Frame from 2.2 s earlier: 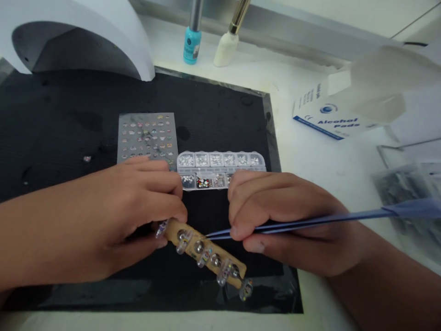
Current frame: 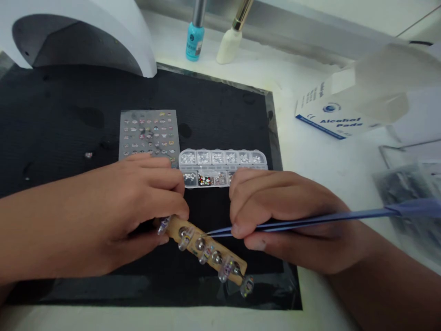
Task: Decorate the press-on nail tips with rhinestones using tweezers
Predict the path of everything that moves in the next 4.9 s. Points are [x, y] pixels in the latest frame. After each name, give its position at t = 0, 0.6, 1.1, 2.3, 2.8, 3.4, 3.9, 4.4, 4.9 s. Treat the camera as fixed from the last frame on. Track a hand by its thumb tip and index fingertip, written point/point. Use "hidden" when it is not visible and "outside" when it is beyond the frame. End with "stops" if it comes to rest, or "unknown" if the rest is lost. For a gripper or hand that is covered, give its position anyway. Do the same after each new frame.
blue tweezers: [325, 218] [323, 218] [323, 217] [326, 211] [351, 214] [338, 202] [336, 201] [340, 202] [339, 201]
wooden stand with nail tips: [205, 248] [205, 249] [205, 249] [204, 248] [199, 229] [198, 221] stops
left hand: [170, 219]/[179, 235] [168, 221]/[178, 236] [169, 218]/[180, 234] [170, 220]/[178, 234] [162, 212]/[172, 222] [163, 231]/[180, 227] [171, 240]/[199, 242] stops
right hand: [243, 248]/[239, 247] [242, 249]/[240, 246] [243, 244]/[241, 244] [247, 236]/[246, 239] [286, 262]/[266, 249] [257, 226]/[253, 228] [249, 222]/[248, 226] [248, 223]/[250, 229] [247, 220]/[249, 232]

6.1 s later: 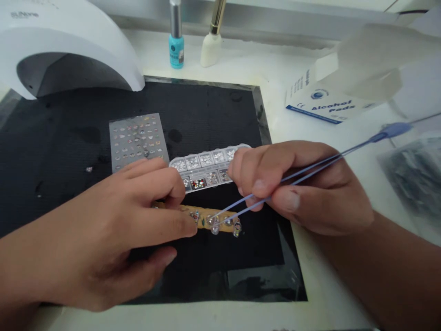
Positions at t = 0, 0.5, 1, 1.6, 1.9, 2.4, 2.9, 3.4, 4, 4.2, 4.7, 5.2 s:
blue tweezers: [314, 168] [322, 169] [345, 161] [344, 148] [329, 143] [329, 131] [317, 136] [291, 163] [300, 181] [298, 178] [300, 181] [301, 182]
clear rhinestone compartment case: [212, 168] [214, 169] [216, 171] [228, 177] [231, 179] [234, 177] [228, 172] [223, 170] [218, 165] stops
left hand: [172, 233]/[194, 234] [163, 231]/[186, 235] [159, 201]/[161, 205] [153, 171]/[144, 179] [163, 160]/[151, 168] [194, 188]/[197, 172] [200, 173]/[193, 169] [199, 171]/[198, 167] [201, 168]/[198, 168] stops
right hand: [269, 200]/[256, 200] [280, 202]/[261, 200] [280, 172]/[269, 171] [266, 149]/[260, 151] [276, 138]/[264, 145] [293, 122]/[278, 134] [273, 133]/[261, 141] [241, 168]/[236, 174] [231, 173]/[228, 182] [230, 170]/[227, 178] [229, 172]/[227, 180] [228, 173]/[226, 182]

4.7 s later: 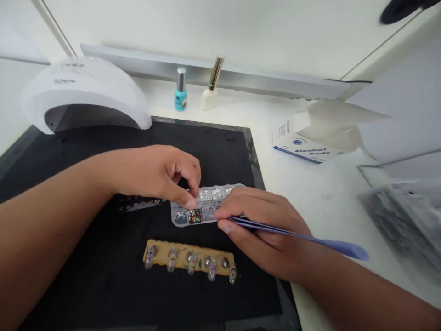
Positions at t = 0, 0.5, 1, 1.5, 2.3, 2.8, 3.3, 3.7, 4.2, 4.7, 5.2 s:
blue tweezers: [279, 232] [280, 233] [282, 234] [285, 238] [290, 239] [294, 244] [307, 262] [312, 282] [315, 324] [291, 316] [279, 310]
left hand: [196, 206]/[193, 205] [195, 205]/[192, 206] [195, 204]/[193, 205] [195, 204]/[192, 205] [195, 205]/[192, 205] [194, 204]/[191, 205] [195, 203]/[194, 198] [181, 196]/[179, 189] [164, 271]/[179, 230] [161, 262]/[166, 251] [160, 259]/[162, 254]
right hand: [220, 215]/[218, 224] [219, 216]/[218, 226] [219, 215]/[218, 227] [220, 219]/[218, 229] [221, 219]/[218, 227] [223, 221]/[218, 228] [229, 232]/[223, 241] [233, 248]/[228, 264] [226, 281]/[219, 293] [206, 282]/[206, 286] [201, 278]/[201, 284]

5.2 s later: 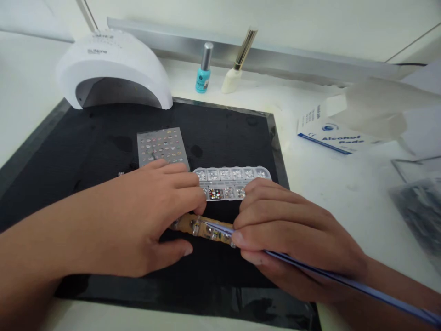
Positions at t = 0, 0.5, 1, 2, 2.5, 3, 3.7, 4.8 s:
blue tweezers: [324, 274] [326, 266] [327, 265] [328, 265] [327, 228] [336, 214] [343, 216] [346, 207]
wooden stand with nail tips: [204, 229] [204, 229] [206, 229] [206, 229] [213, 232] stops
left hand: [186, 230]/[189, 225] [186, 229]/[187, 224] [188, 224]/[187, 231] [187, 222]/[188, 228] [186, 226]/[192, 237] stops
right hand: [235, 245]/[234, 250] [244, 242]/[242, 247] [242, 241]/[239, 246] [241, 246]/[239, 248] [257, 221]/[253, 221] [261, 205]/[257, 208] [261, 204]/[258, 209] [262, 199]/[260, 201]

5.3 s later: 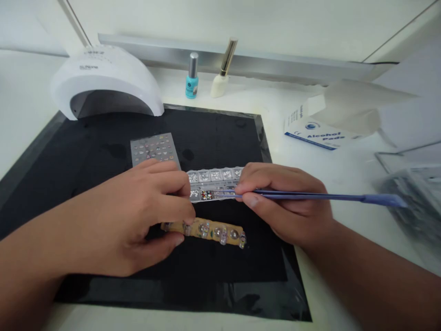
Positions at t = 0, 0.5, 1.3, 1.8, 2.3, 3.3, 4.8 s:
blue tweezers: [303, 196] [299, 196] [285, 194] [285, 196] [290, 198] [296, 195] [312, 197]
clear rhinestone compartment case: [220, 184] [220, 184] [220, 184] [220, 184] [227, 183] [224, 180] [232, 187]
left hand: [176, 226]/[183, 236] [174, 214]/[185, 218] [177, 169]/[182, 172] [213, 158]/[211, 162] [211, 171]/[209, 172] [216, 180]/[210, 175] [231, 183]/[226, 183]

